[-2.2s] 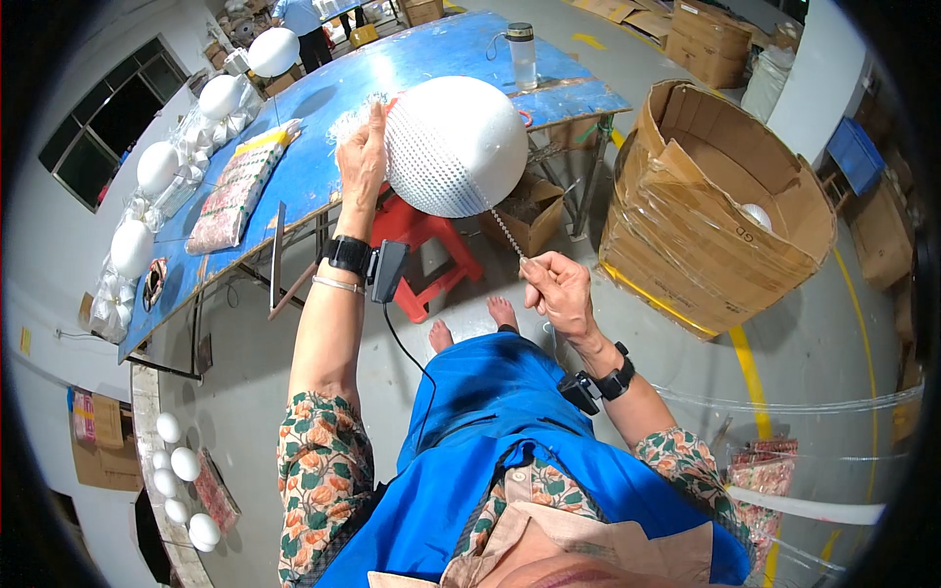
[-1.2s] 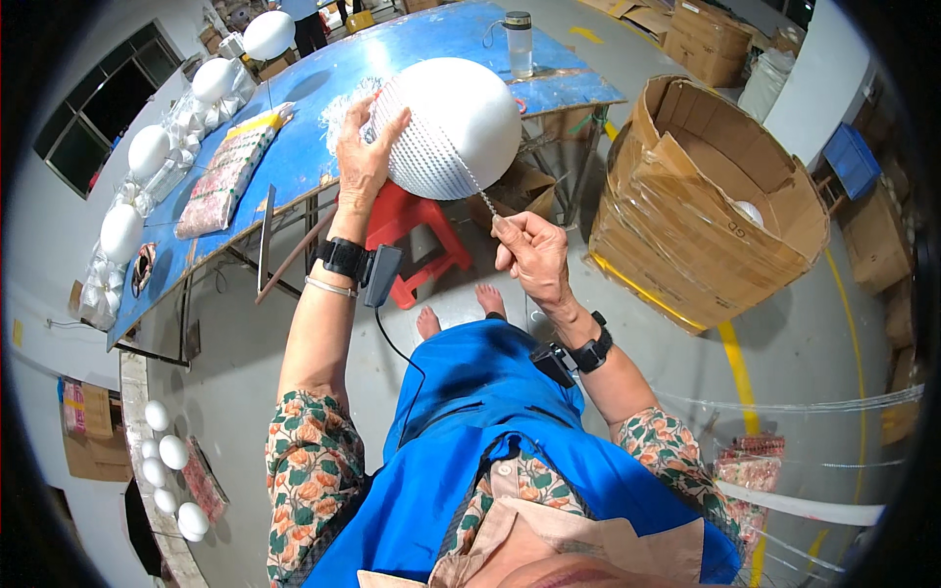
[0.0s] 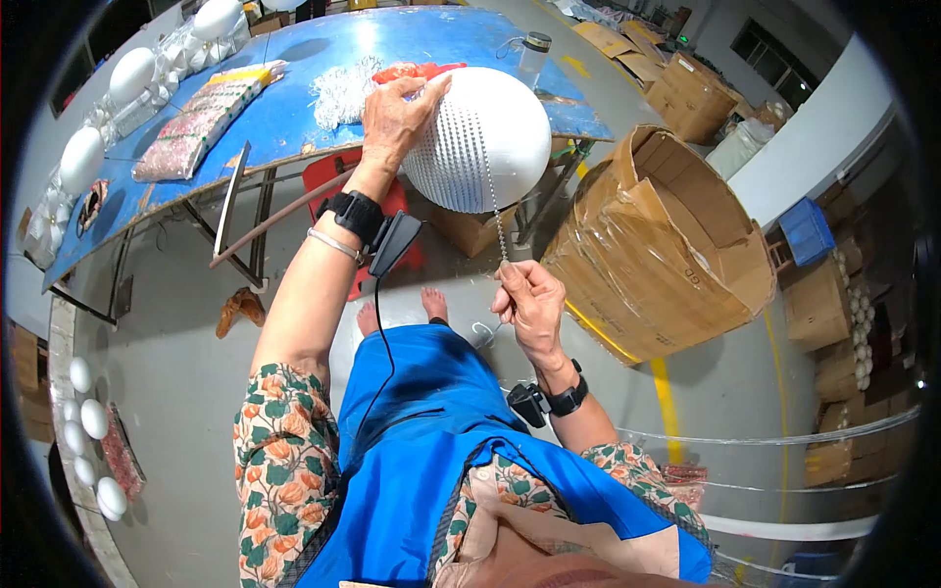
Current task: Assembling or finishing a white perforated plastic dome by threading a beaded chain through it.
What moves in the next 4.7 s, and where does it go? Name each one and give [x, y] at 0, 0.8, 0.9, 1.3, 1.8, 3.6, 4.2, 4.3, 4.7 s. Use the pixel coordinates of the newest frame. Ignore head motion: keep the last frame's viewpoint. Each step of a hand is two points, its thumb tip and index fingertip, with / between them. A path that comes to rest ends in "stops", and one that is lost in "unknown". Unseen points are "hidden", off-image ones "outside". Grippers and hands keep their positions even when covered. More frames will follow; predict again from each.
silver beaded chain: [497, 223] [503, 224] [507, 218] [504, 230] [512, 252] [498, 210] [506, 226] [507, 236] [508, 242]
left hand: [449, 93]/[430, 85] [470, 120]/[445, 82] [471, 110]/[439, 71] [456, 78]/[442, 76] [469, 111]/[465, 83] [450, 99]/[430, 75] [425, 75]/[414, 70] [422, 68]/[402, 70] [427, 62]/[414, 86]
right hand: [508, 266]/[498, 279] [508, 254]/[499, 265] [509, 244]/[499, 255] [514, 276]/[505, 287] [526, 321]/[518, 329] [507, 231]/[499, 242] [524, 279]/[518, 288] [532, 300]/[525, 309] [531, 316]/[524, 325]

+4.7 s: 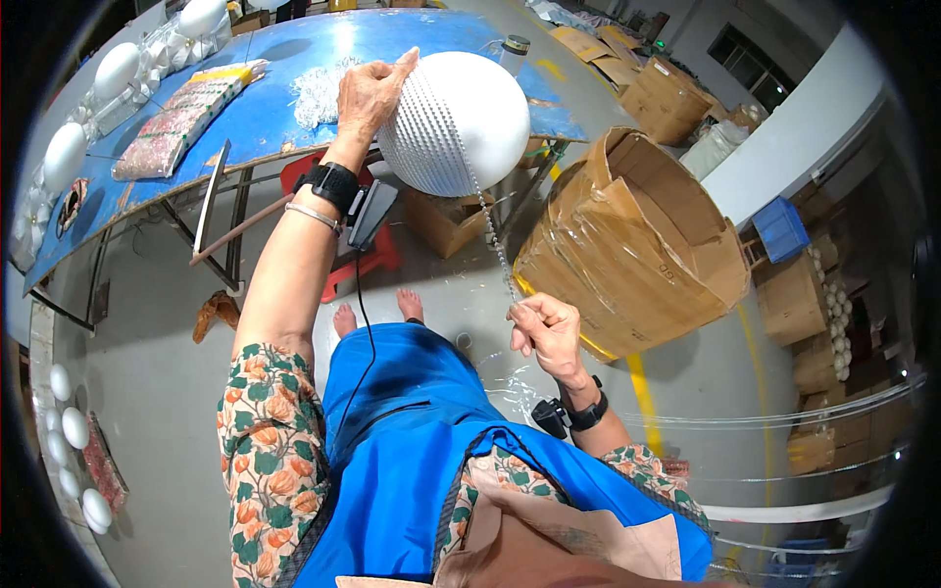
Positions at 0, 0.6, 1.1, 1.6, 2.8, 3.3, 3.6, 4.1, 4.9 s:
silver beaded chain: [493, 235] [500, 204] [490, 186] [496, 165] [500, 227] [510, 228] [498, 235] [484, 221] [480, 206]
left hand: [413, 59]/[398, 83] [418, 59]/[398, 69] [406, 62]/[385, 66] [395, 63]/[383, 81] [396, 57]/[378, 76] [406, 61]/[391, 73] [413, 80]/[405, 80] [412, 83]/[399, 81] [440, 125]/[404, 76]
right hand: [518, 308]/[511, 318] [519, 249]/[511, 263] [502, 208]/[492, 221] [511, 192]/[500, 202] [532, 294]/[523, 303] [537, 283]/[526, 295] [519, 283]/[508, 293] [496, 253]/[487, 264] [487, 225]/[477, 237]

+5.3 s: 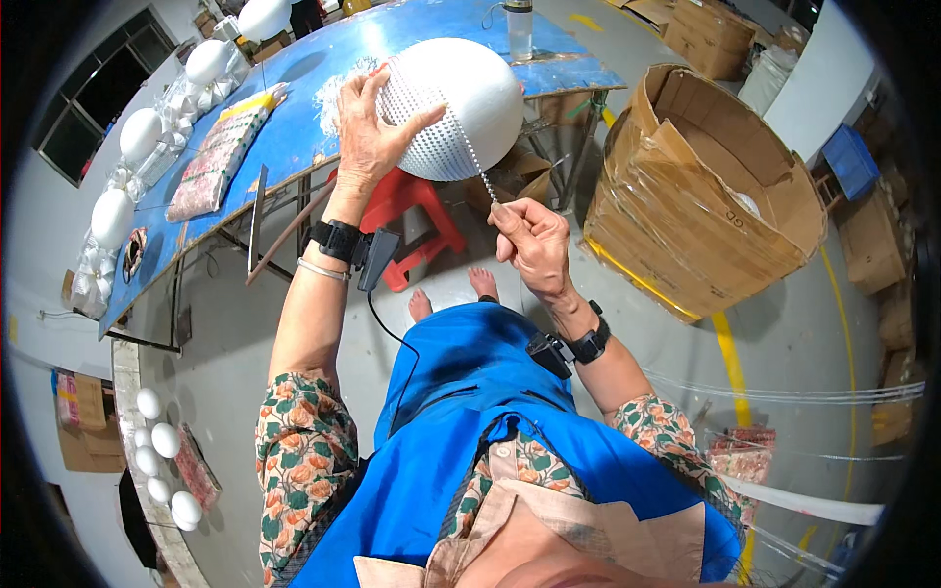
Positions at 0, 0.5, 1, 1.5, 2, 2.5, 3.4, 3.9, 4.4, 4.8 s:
white ball-shaped dome partly covered in beads: [450, 109] [456, 118] [447, 105] [453, 112] [464, 116] [465, 125] [467, 118] [455, 109] stops
silver beaded chain: [482, 175] [479, 170] [482, 183] [493, 198] [504, 214] [505, 208] [493, 183] [516, 208] [505, 213] [510, 204]
left hand: [436, 116]/[386, 74] [438, 133]/[389, 83] [414, 104]/[375, 69] [402, 68]/[393, 71] [420, 84]/[420, 59] [436, 90]/[424, 65] [443, 103]/[415, 66] [400, 58]/[393, 68] [397, 59]/[397, 74] [397, 74]/[383, 56]
right hand: [496, 208]/[491, 223] [490, 186]/[486, 201] [496, 217]/[491, 231] unknown

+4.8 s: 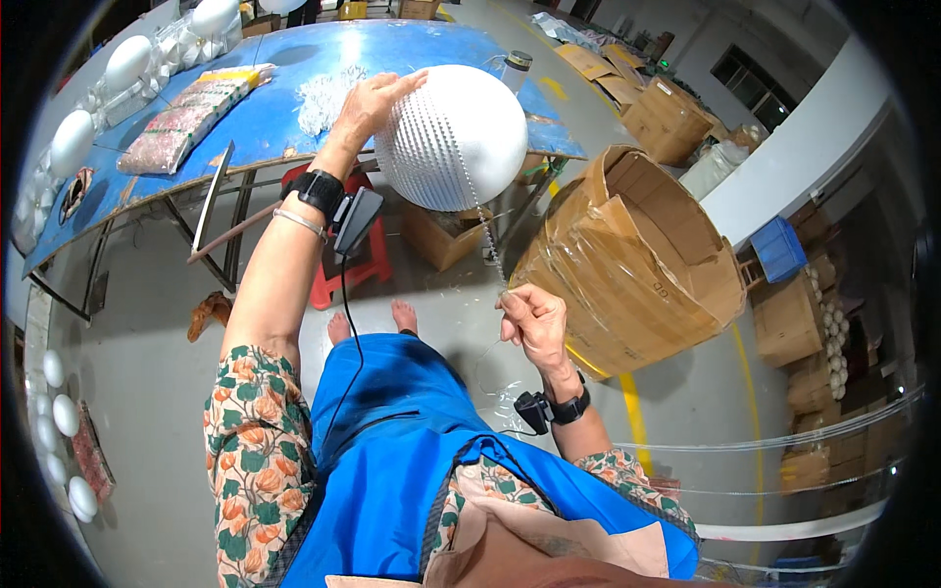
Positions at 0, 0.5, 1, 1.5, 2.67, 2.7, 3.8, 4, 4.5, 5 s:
white ball-shaped dome partly covered in beads: [451, 138] [445, 135] [449, 134] [455, 134] [439, 127] [439, 127] [433, 127] [437, 128] [439, 132] [438, 139]
silver beaded chain: [488, 237] [481, 222] [483, 206] [484, 184] [518, 217] [521, 216] [495, 204] [493, 203] [487, 200] [482, 199]
left hand: [412, 89]/[402, 68] [408, 76]/[397, 81] [427, 73]/[403, 86] [439, 102]/[401, 73] [408, 82]/[411, 63] [407, 81]/[409, 64] [400, 96]/[384, 71] [401, 79]/[376, 76] [400, 79]/[378, 94] [401, 75]/[376, 95]
right hand: [505, 298]/[497, 309] [494, 255]/[486, 267] [489, 230]/[480, 242] [486, 201]/[477, 215] [547, 275]/[537, 287] [554, 277]/[542, 286] [517, 253]/[506, 261] unknown

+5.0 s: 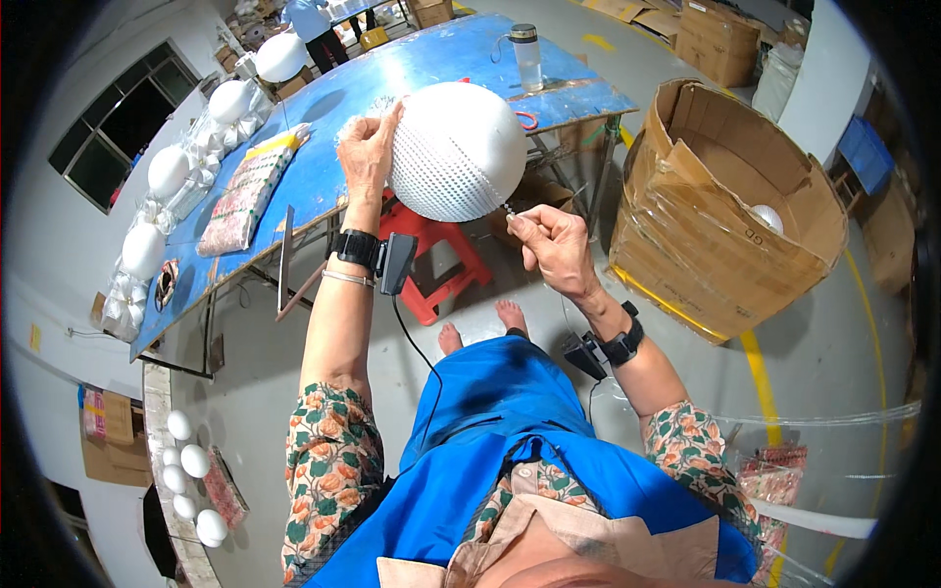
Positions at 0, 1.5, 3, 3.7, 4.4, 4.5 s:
white ball-shaped dome partly covered in beads: [456, 151] [459, 156] [461, 155] [466, 156] stops
silver beaded chain: [501, 201] [518, 244] [508, 230] [515, 250] [513, 256] [510, 256]
left hand: [392, 110]/[385, 133] [424, 128]/[405, 115] [426, 111]/[414, 110] [426, 108]/[417, 119] [427, 118]/[416, 123] [424, 119]/[415, 120]
right hand: [512, 221]/[510, 231] [548, 300]/[543, 313] [527, 274]/[524, 286] [541, 311]/[537, 323] [533, 313]/[531, 326] [530, 310]/[529, 323]

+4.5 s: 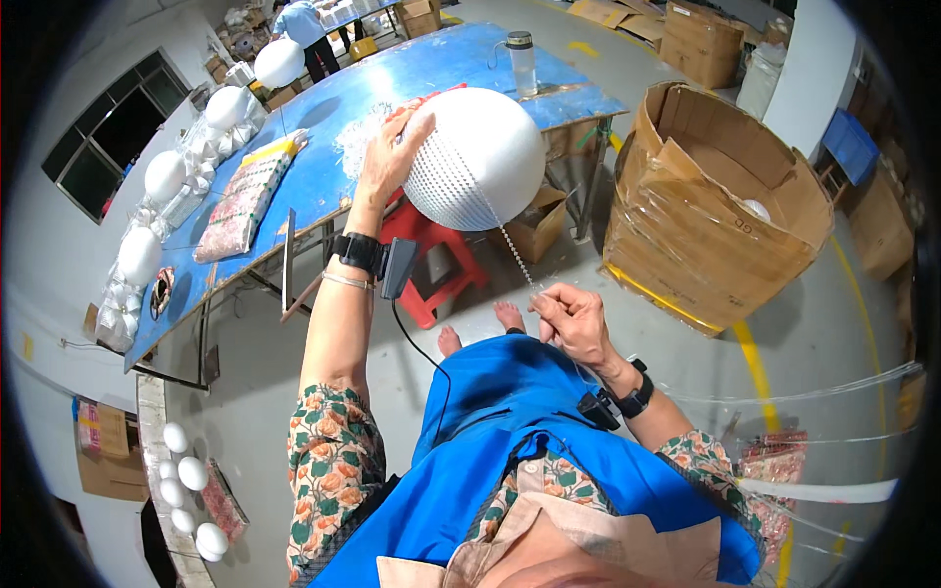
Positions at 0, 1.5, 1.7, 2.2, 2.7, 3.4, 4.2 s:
white ball-shaped dome partly covered in beads: [472, 159] [469, 153] [463, 150] [454, 147] stops
silver beaded chain: [515, 250] [497, 222] [499, 226] [521, 244] [520, 228] [502, 200] [487, 176]
left hand: [427, 119]/[417, 120] [410, 106]/[409, 112] [397, 101]/[399, 121] [387, 100]/[381, 101] [383, 102]/[388, 113] [379, 101]/[384, 112] [388, 113]/[375, 114]
right hand: [536, 302]/[534, 315] [514, 250]/[507, 264] [522, 262]/[516, 274] [559, 299]/[554, 311] [549, 260]/[544, 273] [521, 219]/[517, 231] [499, 188]/[496, 201]

